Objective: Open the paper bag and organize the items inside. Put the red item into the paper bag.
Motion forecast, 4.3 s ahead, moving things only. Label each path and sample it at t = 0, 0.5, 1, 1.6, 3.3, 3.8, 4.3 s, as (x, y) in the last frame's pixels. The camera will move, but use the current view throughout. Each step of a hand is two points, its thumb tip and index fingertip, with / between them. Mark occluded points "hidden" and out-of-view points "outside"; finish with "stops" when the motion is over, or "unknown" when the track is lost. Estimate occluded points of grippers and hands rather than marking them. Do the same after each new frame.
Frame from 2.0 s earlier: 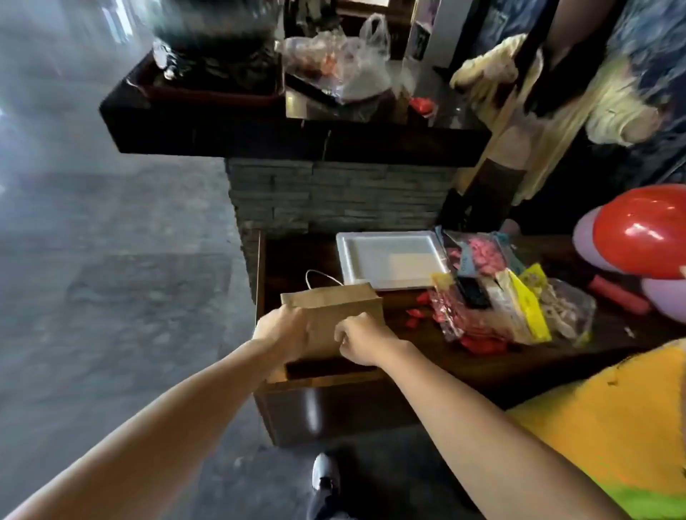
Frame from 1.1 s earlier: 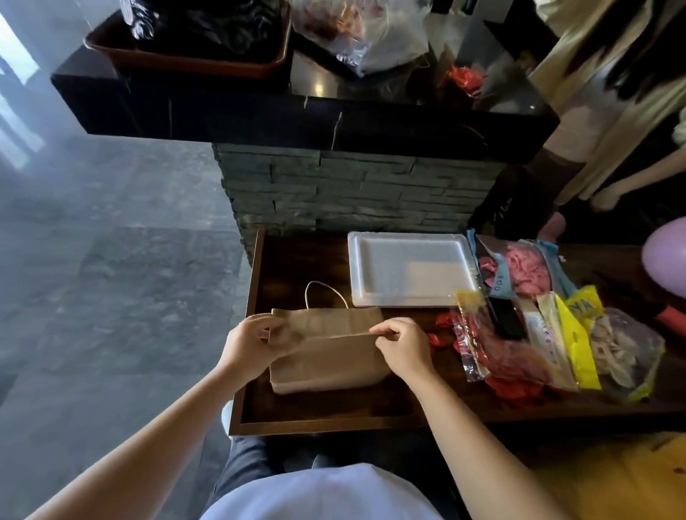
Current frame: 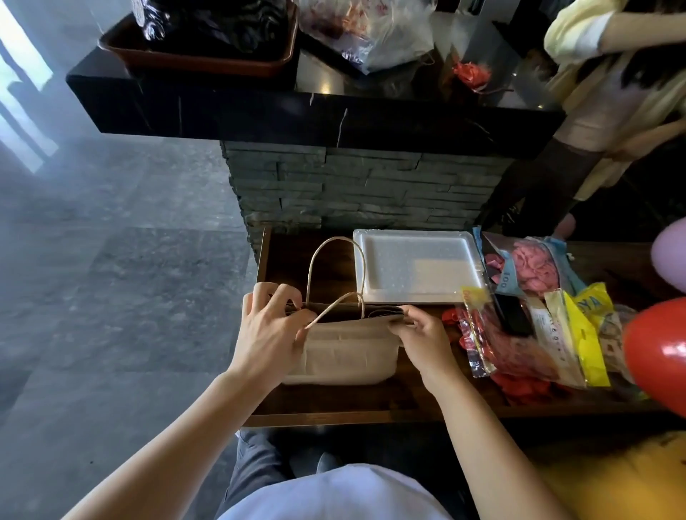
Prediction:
brown paper bag: (341, 347) (341, 344) (345, 324) (343, 327) (344, 330) (341, 338) (339, 346)
red box with white ends: hidden hidden (360, 332) (360, 332) (344, 327) stops
left hand: (307, 328)/(310, 321) (324, 344)/(347, 337) (339, 397)/(366, 384) (343, 405)/(378, 365) unknown
right hand: (388, 320)/(381, 316) (369, 302)/(370, 304) (377, 262)/(374, 263) (381, 267)/(383, 267) (352, 330)/(354, 316) unknown

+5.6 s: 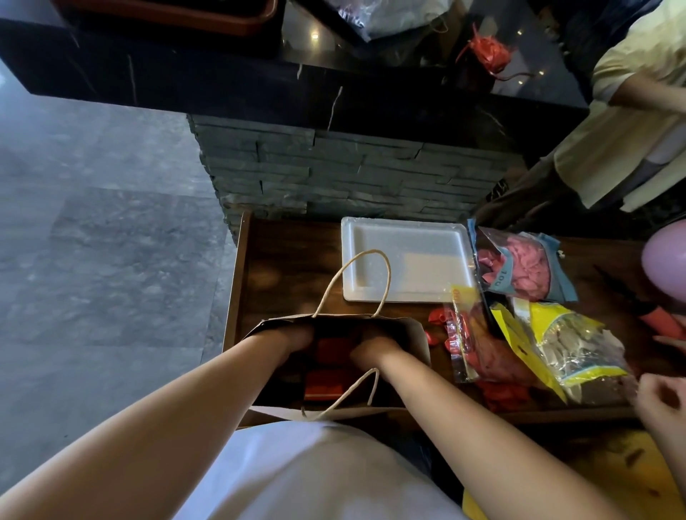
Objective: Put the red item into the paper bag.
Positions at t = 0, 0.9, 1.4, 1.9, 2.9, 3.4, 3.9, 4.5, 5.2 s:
brown paper bag: (332, 367) (334, 375) (338, 377) (332, 369) (326, 361) (327, 365) (332, 363) (330, 367) (332, 339)
red box with white ends: (334, 351) (342, 356) (343, 348) (348, 337) hidden hidden hidden (347, 337) (347, 337)
red box with white ends: (329, 384) (329, 384) (357, 394) (346, 364) (331, 364) (331, 362) (338, 364) (338, 378) (332, 370)
left hand: (340, 332)/(334, 346) (313, 384)/(308, 377) (361, 373)/(354, 357) (358, 386)/(350, 359) (327, 318)/(333, 341) (321, 328)/(330, 359) (330, 331)/(334, 349) (318, 336)/(334, 358) (310, 298)/(321, 317)
right hand: (355, 348)/(355, 349) (352, 350)/(357, 340) (350, 337)/(352, 336) (366, 323)/(365, 329) (372, 362)/(360, 339) (339, 379)/(331, 325) (368, 363)/(365, 339) (370, 359)/(364, 354) (338, 337)/(331, 352)

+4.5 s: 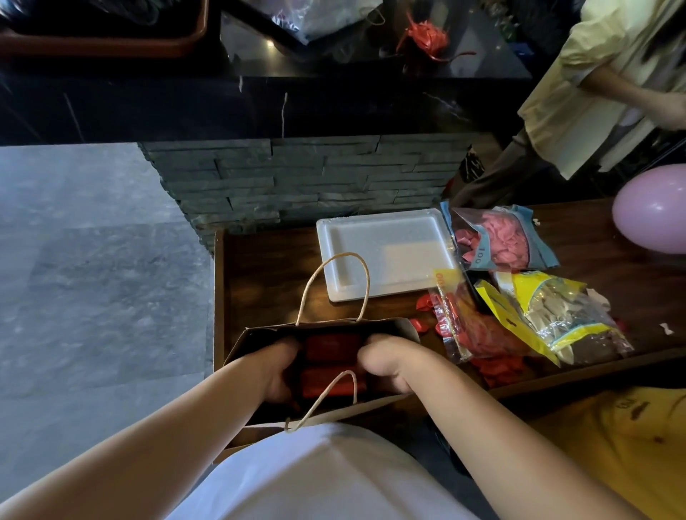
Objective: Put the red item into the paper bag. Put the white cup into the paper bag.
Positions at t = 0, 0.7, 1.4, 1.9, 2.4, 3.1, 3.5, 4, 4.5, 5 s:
brown paper bag: (322, 371) (318, 343) (322, 346) (318, 356) (320, 357) (324, 353) (319, 349) (312, 335) (320, 339) (320, 348)
left hand: (305, 342)/(324, 361) (290, 306)/(305, 323) unknown
right hand: (359, 356)/(354, 352) (323, 340)/(318, 356) (294, 367)/(294, 364) (294, 370)/(294, 366) (292, 355)/(290, 349) (293, 351)/(290, 342) (306, 341)/(304, 339) (427, 399)/(420, 365) (357, 408)/(362, 389) (372, 381)/(371, 367)

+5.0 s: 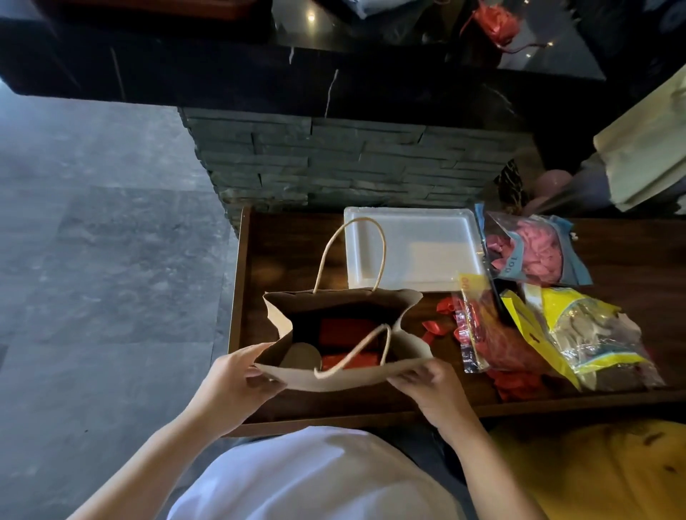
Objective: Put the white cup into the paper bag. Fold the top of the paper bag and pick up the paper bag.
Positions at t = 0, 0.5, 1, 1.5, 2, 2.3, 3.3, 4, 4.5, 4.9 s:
brown paper bag: (341, 341) (339, 346) (341, 344) (339, 345) (344, 348) (348, 353) (350, 355) (340, 341) (335, 356) (334, 363)
left hand: (285, 385)/(286, 359) (278, 353)/(289, 349) (282, 341)/(276, 307) (304, 342)/(291, 306) (291, 297)/(300, 288) (388, 288)/(403, 241) (437, 313)/(432, 303) (251, 364)/(285, 309) (280, 312)/(290, 331) (286, 314)/(296, 343)
right hand: (388, 380)/(389, 366) (400, 358)/(394, 347) (392, 353)/(402, 300) (388, 344)/(396, 298) (411, 312)/(398, 294) (391, 302)/(386, 293) (399, 344)/(393, 356) (370, 389)/(402, 314) (384, 341)/(375, 344) (402, 329)/(381, 339)

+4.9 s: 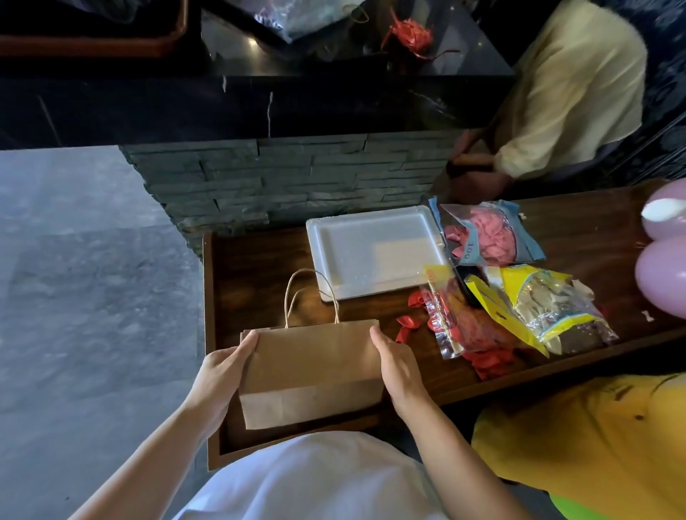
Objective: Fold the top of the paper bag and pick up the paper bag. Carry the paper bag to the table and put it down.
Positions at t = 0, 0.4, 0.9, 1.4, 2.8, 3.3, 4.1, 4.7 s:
brown paper bag: (311, 372) (312, 392) (308, 394) (313, 385) (312, 378) (156, 459) hidden hidden
left hand: (256, 333)/(271, 360) (255, 369)/(258, 351) (311, 397)/(314, 387) (261, 396)/(265, 391) (254, 396)/(265, 362) outside/(61, 479) unknown
right hand: (372, 327)/(355, 341) (361, 347)/(376, 368) (310, 386)/(318, 384) (355, 372)/(353, 371) (357, 371)/(345, 351) (229, 405)/(205, 394) unknown

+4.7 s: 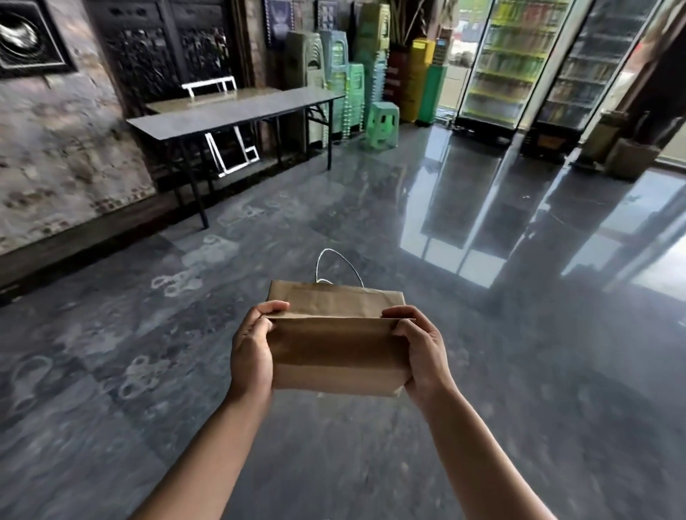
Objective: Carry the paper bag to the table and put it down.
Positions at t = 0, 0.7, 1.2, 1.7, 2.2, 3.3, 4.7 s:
brown paper bag: (337, 339) (318, 201) (286, 144) (286, 128) (302, 104) (256, 84) (249, 68)
left hand: (268, 326)/(288, 306) (271, 192)/(284, 179) (247, 139)/(257, 127) (254, 123)/(262, 112) (275, 100)/(282, 90) (235, 81)/(239, 74) (234, 69)/(237, 65)
right hand: (390, 333)/(380, 320) (354, 190)/(345, 186) (313, 134)/(307, 132) (308, 119)/(303, 118) (320, 98)/(316, 97) (269, 78)/(266, 78) (258, 63)/(255, 63)

